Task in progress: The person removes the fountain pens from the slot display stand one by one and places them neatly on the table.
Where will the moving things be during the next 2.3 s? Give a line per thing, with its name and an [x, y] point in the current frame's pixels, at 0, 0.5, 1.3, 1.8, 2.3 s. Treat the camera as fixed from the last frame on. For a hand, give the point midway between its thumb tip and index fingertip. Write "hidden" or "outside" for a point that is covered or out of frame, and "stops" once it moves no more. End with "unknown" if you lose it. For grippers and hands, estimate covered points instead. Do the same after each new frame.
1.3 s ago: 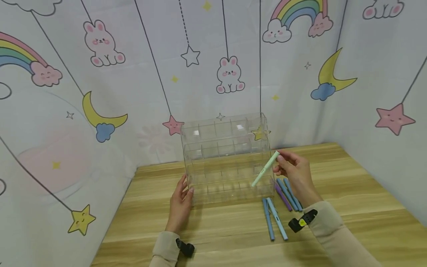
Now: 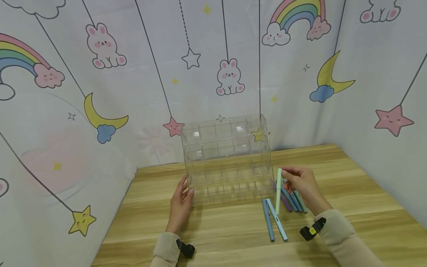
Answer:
light green fountain pen: [278, 191] [281, 197] [287, 206] [285, 218] [283, 218]
right hand: [276, 168] [276, 174] [277, 183] [272, 194] unknown

